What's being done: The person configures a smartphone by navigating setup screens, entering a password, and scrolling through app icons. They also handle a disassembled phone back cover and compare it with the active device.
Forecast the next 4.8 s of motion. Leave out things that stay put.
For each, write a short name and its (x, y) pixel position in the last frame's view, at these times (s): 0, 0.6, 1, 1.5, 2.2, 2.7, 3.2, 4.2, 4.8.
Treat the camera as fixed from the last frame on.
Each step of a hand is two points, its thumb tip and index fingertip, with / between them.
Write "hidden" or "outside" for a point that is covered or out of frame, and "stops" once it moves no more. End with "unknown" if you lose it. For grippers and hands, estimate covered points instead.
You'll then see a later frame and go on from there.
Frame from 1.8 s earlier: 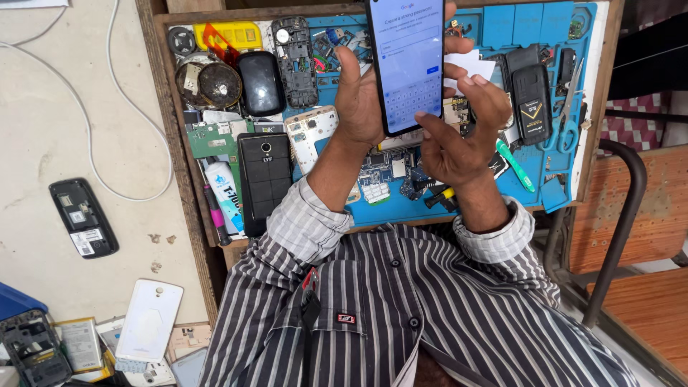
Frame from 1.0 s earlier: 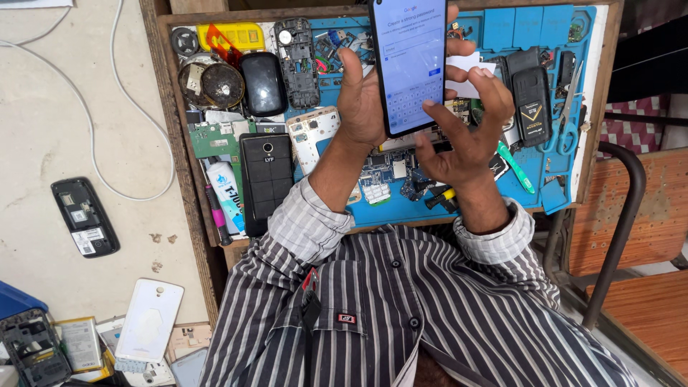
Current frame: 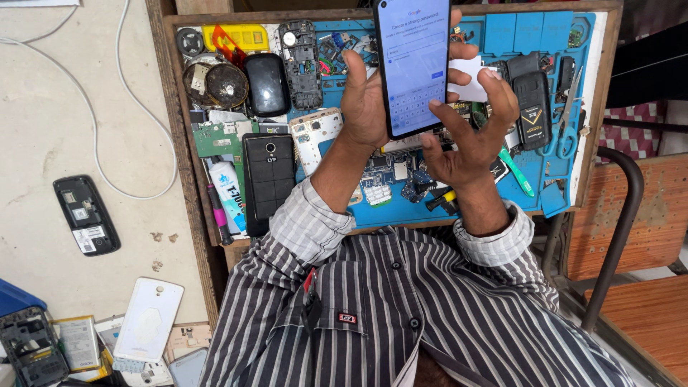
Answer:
right hand: (422, 137)/(432, 103) (460, 116)/(450, 103) (449, 116)/(441, 103) (418, 141)/(426, 101) (418, 148)/(453, 75) (423, 146)/(456, 71) (399, 148)/(407, 108) (385, 175)/(397, 107) (448, 101)/(439, 97)

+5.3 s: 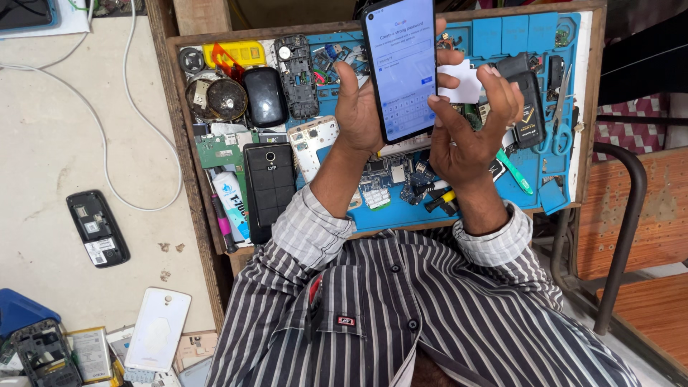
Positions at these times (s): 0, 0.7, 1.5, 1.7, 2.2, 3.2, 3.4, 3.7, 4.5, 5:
right hand: (435, 108)/(428, 102) (438, 111)/(432, 100) (445, 119)/(435, 114) (440, 115)/(433, 113) (446, 118)/(435, 114) (436, 108)/(434, 102) (436, 112)/(429, 101) (408, 131)/(413, 100) (429, 112)/(418, 103) (436, 110)/(420, 95)

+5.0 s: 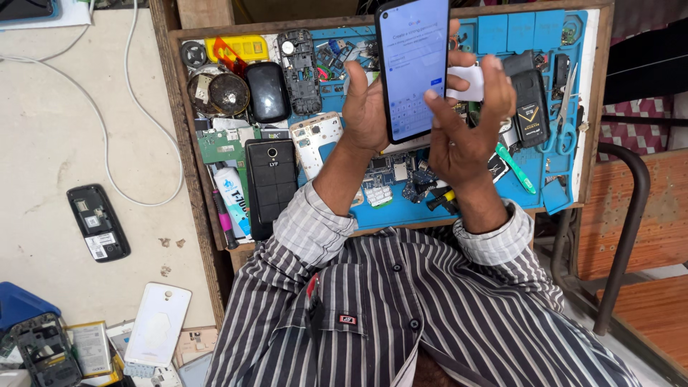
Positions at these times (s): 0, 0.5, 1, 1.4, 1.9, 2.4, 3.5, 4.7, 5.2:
black smartphone with lit screen: (415, 71) (414, 71) (405, 64) (405, 66) (409, 67) (408, 64) (403, 64) stops
left hand: (342, 69)/(442, 32) (341, 68)/(443, 29) (335, 67)/(434, 27) (333, 74)/(433, 33) (339, 76)/(438, 29) (338, 72)/(434, 32) (335, 69)/(431, 26) (336, 67)/(432, 24) (331, 66)/(429, 18)
right hand: (440, 109)/(425, 94) (453, 106)/(443, 87) (454, 104)/(462, 88) (403, 143)/(432, 85) (412, 152)/(449, 80) (416, 139)/(448, 76) (447, 139)/(466, 84) (458, 132)/(446, 118) (438, 128)/(432, 121)

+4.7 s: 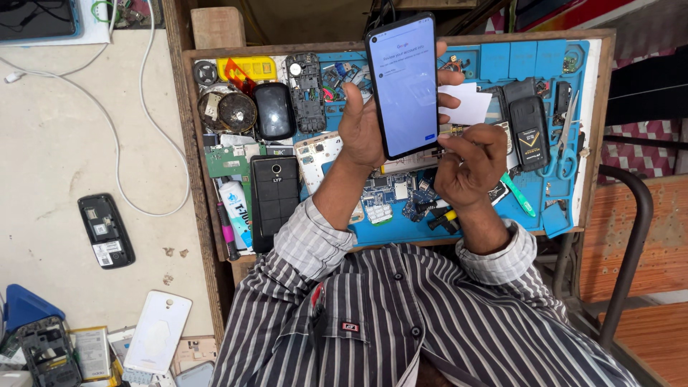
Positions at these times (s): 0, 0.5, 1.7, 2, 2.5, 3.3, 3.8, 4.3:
black smartphone with lit screen: (404, 86) (400, 87) (405, 88) (407, 89) (423, 97) (406, 87) (400, 84) (400, 87)
left hand: (340, 90)/(431, 52) (336, 89)/(428, 47) (337, 86)/(435, 44) (333, 76)/(435, 44) (359, 74)/(454, 65) (343, 76)/(435, 52) (340, 82)/(423, 48) (341, 84)/(423, 50)
right hand: (456, 152)/(444, 139) (437, 148)/(431, 141) (448, 140)/(454, 132) (428, 148)/(446, 125) (441, 185)/(453, 96) (442, 148)/(431, 145) (466, 156)/(457, 139) (460, 156)/(446, 141)

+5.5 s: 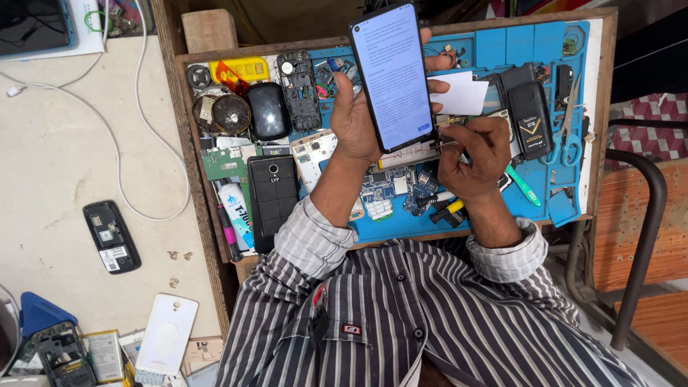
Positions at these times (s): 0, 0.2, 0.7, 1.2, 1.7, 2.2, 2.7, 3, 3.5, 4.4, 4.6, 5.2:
black smartphone with lit screen: (392, 77) (396, 79) (396, 79) (400, 77) (398, 76) (399, 80) (400, 81) (401, 81) (402, 79) (406, 82) (408, 83) (400, 79)
left hand: (334, 82)/(417, 40) (338, 79)/(420, 34) (339, 79)/(422, 34) (338, 76)/(420, 38) (335, 79)/(419, 35) (339, 85)/(421, 40) (343, 86)/(428, 44) (344, 87)/(430, 44) (344, 80)/(426, 43) (348, 81)/(429, 46) (348, 80)/(431, 46) (361, 68)/(417, 35)
right hand: (460, 140)/(448, 128) (461, 141)/(449, 128) (459, 144)/(446, 132) (456, 139)/(446, 131) (450, 138)/(444, 132) (446, 136)/(443, 132) (446, 135)/(442, 132) (446, 133)/(442, 130) (445, 132)/(442, 125) (449, 134)/(443, 126) (450, 133)/(445, 127) (427, 142)/(444, 126)

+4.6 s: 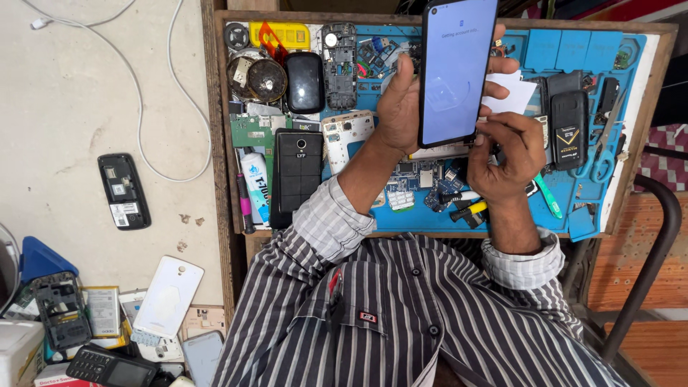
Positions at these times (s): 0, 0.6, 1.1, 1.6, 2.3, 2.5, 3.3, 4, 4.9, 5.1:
left hand: (395, 60)/(487, 35) (410, 50)/(478, 21) (413, 46)/(487, 41) (416, 58)/(483, 49) (420, 50)/(496, 45) (422, 53)/(499, 46) (425, 48)/(498, 46) (420, 51)/(495, 45) (419, 49)/(488, 38) (421, 50)/(490, 39)
right hand: (486, 132)/(483, 125) (462, 138)/(483, 124) (458, 138)/(482, 124) (462, 140)/(481, 120) (473, 132)/(484, 127) (481, 130)/(487, 129) (483, 144)/(469, 135) (498, 142)/(496, 158) (477, 151)/(481, 141) (477, 146)/(477, 142)

